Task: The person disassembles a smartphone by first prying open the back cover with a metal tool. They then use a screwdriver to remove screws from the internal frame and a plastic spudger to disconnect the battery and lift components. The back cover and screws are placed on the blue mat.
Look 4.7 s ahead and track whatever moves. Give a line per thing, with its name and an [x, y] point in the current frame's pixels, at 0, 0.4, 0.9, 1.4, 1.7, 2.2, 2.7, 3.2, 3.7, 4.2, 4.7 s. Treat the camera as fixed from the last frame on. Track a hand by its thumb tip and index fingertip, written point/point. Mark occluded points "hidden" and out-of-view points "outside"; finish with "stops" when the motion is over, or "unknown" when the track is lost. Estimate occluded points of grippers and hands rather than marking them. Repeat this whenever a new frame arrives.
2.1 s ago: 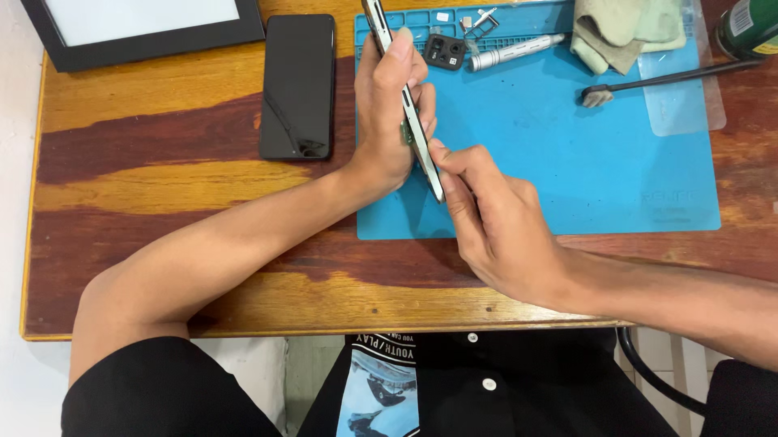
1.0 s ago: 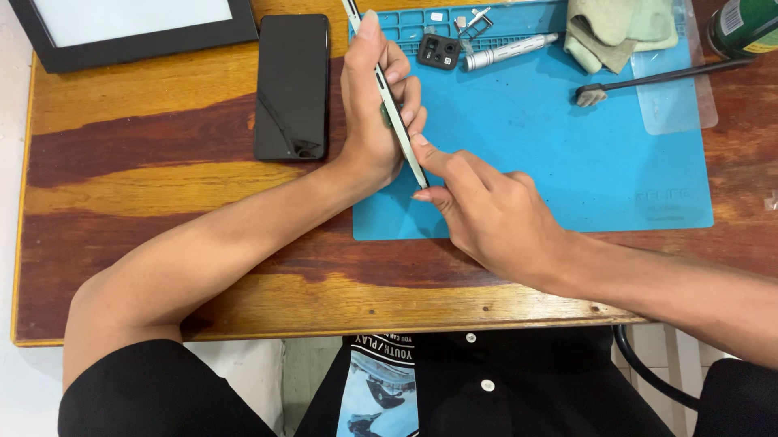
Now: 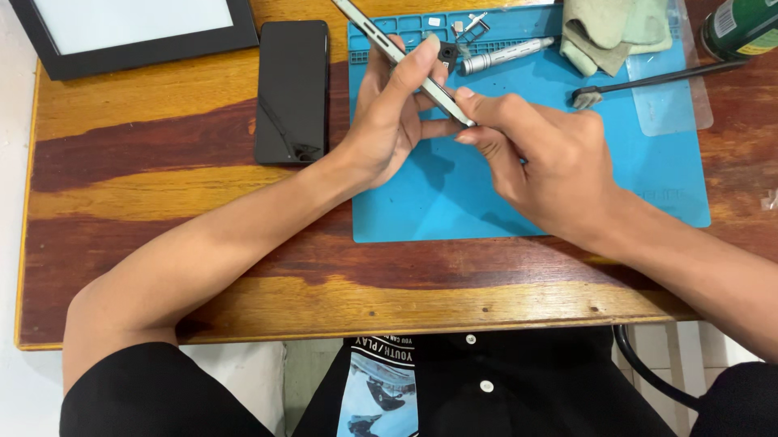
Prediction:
mint green smartphone with exposed battery: [401, 58] [407, 62] [421, 67] [428, 48] [429, 49] [433, 58] [427, 61] [420, 48] [428, 59] [426, 56] [433, 66]
flat metal pry tool: hidden hidden hidden hidden [550, 90] [551, 90] [551, 91] [552, 91] [554, 119] stops
left hand: [428, 49]/[420, 51] [426, 50]/[425, 50] [428, 50]/[430, 37] [446, 58]/[422, 29] [449, 64]/[432, 24] [442, 75]/[438, 23] [440, 73]/[434, 32] [445, 69]/[421, 19] [457, 103]/[432, 27] [465, 108]/[425, 24] [469, 106]/[435, 24]
right hand: [466, 127]/[469, 102] [472, 132]/[469, 107] [471, 131]/[483, 100] [513, 78]/[515, 55] [504, 95]/[500, 65] [495, 113]/[494, 71] [489, 100]/[488, 62] [500, 99]/[511, 80] [503, 142]/[511, 129] [504, 142]/[522, 136] [508, 149]/[518, 145]

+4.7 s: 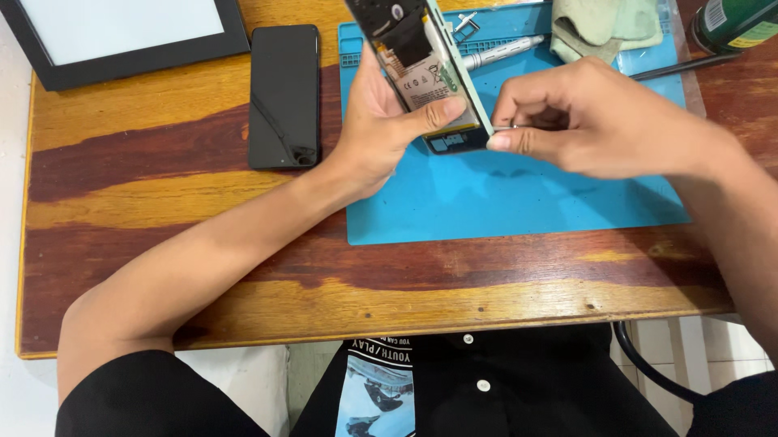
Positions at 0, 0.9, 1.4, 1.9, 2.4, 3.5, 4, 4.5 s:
mint green smartphone with exposed battery: [421, 70] [478, 123] [461, 119] [470, 146] [467, 151] [476, 158] [475, 159] [474, 173]
flat metal pry tool: [535, 125] [551, 116] [533, 128] [533, 128] [533, 128] hidden hidden hidden
left hand: [457, 109]/[422, 29] [461, 198]/[484, 77] [456, 181]/[471, 63] [455, 220]/[500, 83] [462, 225]/[499, 109] [461, 224]/[500, 107] [460, 225]/[496, 105] [457, 237]/[499, 118]
right hand: [497, 150]/[507, 146] [517, 142]/[510, 125] [505, 135]/[495, 113] [484, 159]/[474, 17] [484, 161]/[471, 31] [501, 136]/[480, 42] [501, 132]/[481, 43] [503, 125]/[490, 70]

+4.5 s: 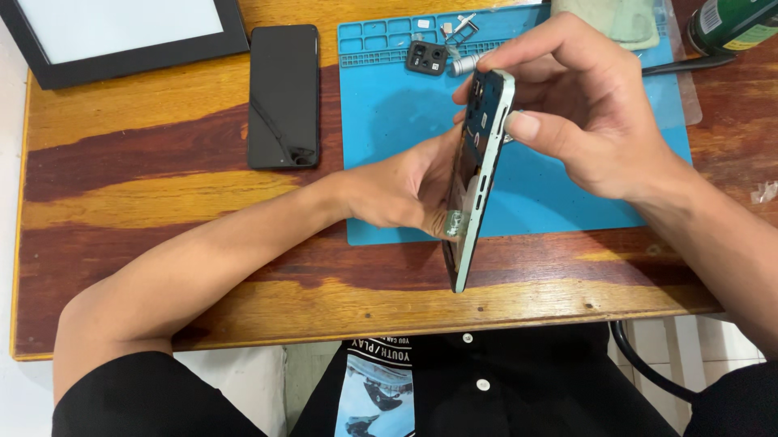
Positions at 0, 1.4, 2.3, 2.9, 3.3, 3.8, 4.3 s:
mint green smartphone with exposed battery: [477, 172] [490, 181] [477, 177] [479, 183] [485, 200] [485, 182] [469, 172]
left hand: [459, 237]/[501, 117] [468, 241]/[511, 139] [468, 156]/[505, 146] [471, 164]/[506, 160] [482, 186]/[507, 185] [491, 146]/[514, 143] [458, 101]/[513, 97]
right hand: [508, 125]/[495, 69] [561, 122]/[514, 80] [538, 112]/[481, 94] [521, 92]/[497, 108] [523, 98]/[525, 125] [497, 89]/[483, 98] [496, 80]/[500, 77]

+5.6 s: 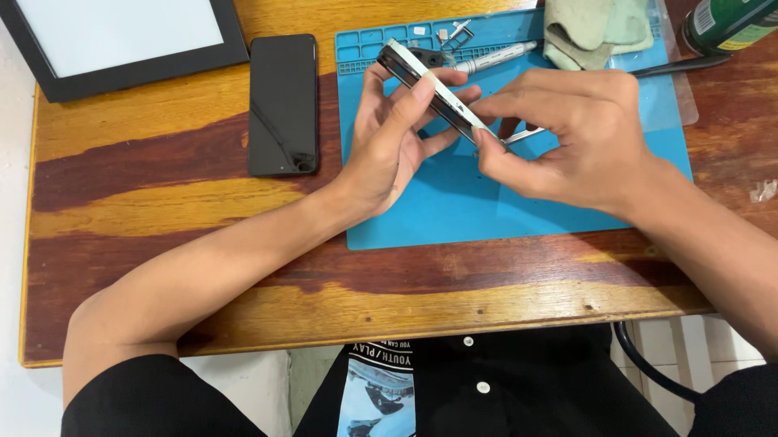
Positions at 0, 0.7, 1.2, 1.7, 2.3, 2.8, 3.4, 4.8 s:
mint green smartphone with exposed battery: [447, 103] [443, 105] [450, 106] [459, 120] [450, 115] [446, 95] [450, 126] [454, 106]
left hand: [424, 91]/[414, 65] [459, 129]/[418, 55] [451, 111]/[421, 66] [455, 130]/[426, 47] [435, 150]/[430, 20] [449, 107]/[460, 88] [443, 146]/[445, 117] [456, 129]/[460, 99]
right hand: [481, 135]/[481, 110] [495, 147]/[479, 115] [549, 170]/[488, 95] [543, 176]/[528, 143] [512, 218]/[521, 131] [516, 170]/[513, 129] [512, 186]/[493, 180] [501, 112]/[496, 133]

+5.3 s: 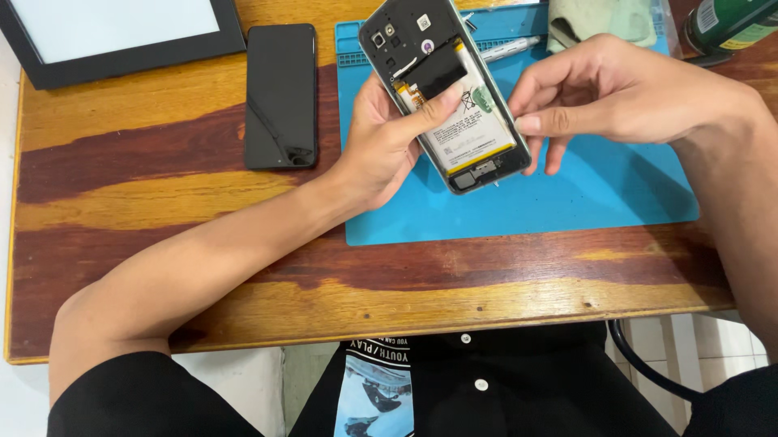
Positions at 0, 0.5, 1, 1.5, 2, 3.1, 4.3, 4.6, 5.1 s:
mint green smartphone with exposed battery: [445, 92] [433, 85] [433, 87] [439, 91] [442, 94] [433, 101] [416, 74] [444, 95] [433, 106]
left hand: [449, 99]/[442, 70] [447, 91]/[434, 67] [447, 89]/[431, 62] [439, 98]/[439, 66] [441, 110]/[446, 83] [425, 111]/[437, 72] [425, 72]/[406, 35] [451, 111]/[447, 61] [437, 71]/[445, 58]
right hand: [522, 127]/[501, 135] [522, 118]/[500, 115] [522, 119]/[498, 117] [525, 145]/[510, 139] [518, 157]/[502, 157] [504, 201]/[454, 108] [507, 92]/[478, 71] [500, 59]/[489, 46] [570, 12]/[566, 16]

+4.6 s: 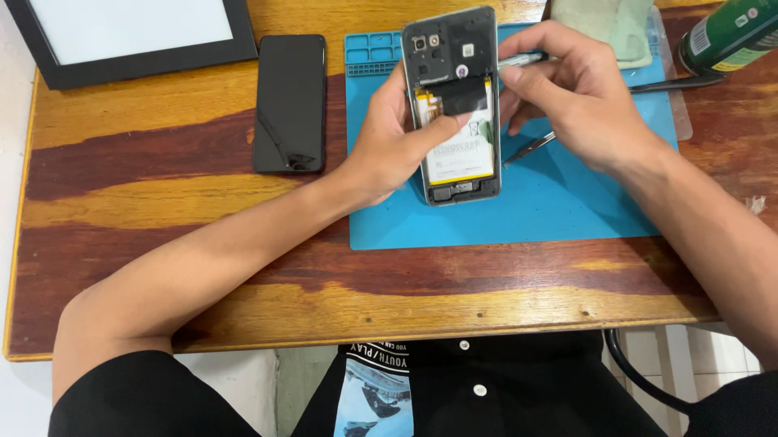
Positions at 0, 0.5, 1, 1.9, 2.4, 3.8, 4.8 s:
mint green smartphone with exposed battery: [453, 107] [443, 117] [448, 142] [454, 128] stops
silver precision screwdriver: [518, 59] [518, 59] [518, 59] outside [547, 39] [544, 33] [542, 49]
left hand: [460, 122]/[457, 74] [449, 84]/[456, 71] [461, 100]/[473, 99] [458, 108]/[464, 82] [460, 111]/[465, 74] stops
right hand: [509, 74]/[499, 62] [578, 33]/[573, 36] [606, 143]/[584, 119] outside [523, 61]/[595, 10] [516, 65]/outside [526, 78]/[593, 24]

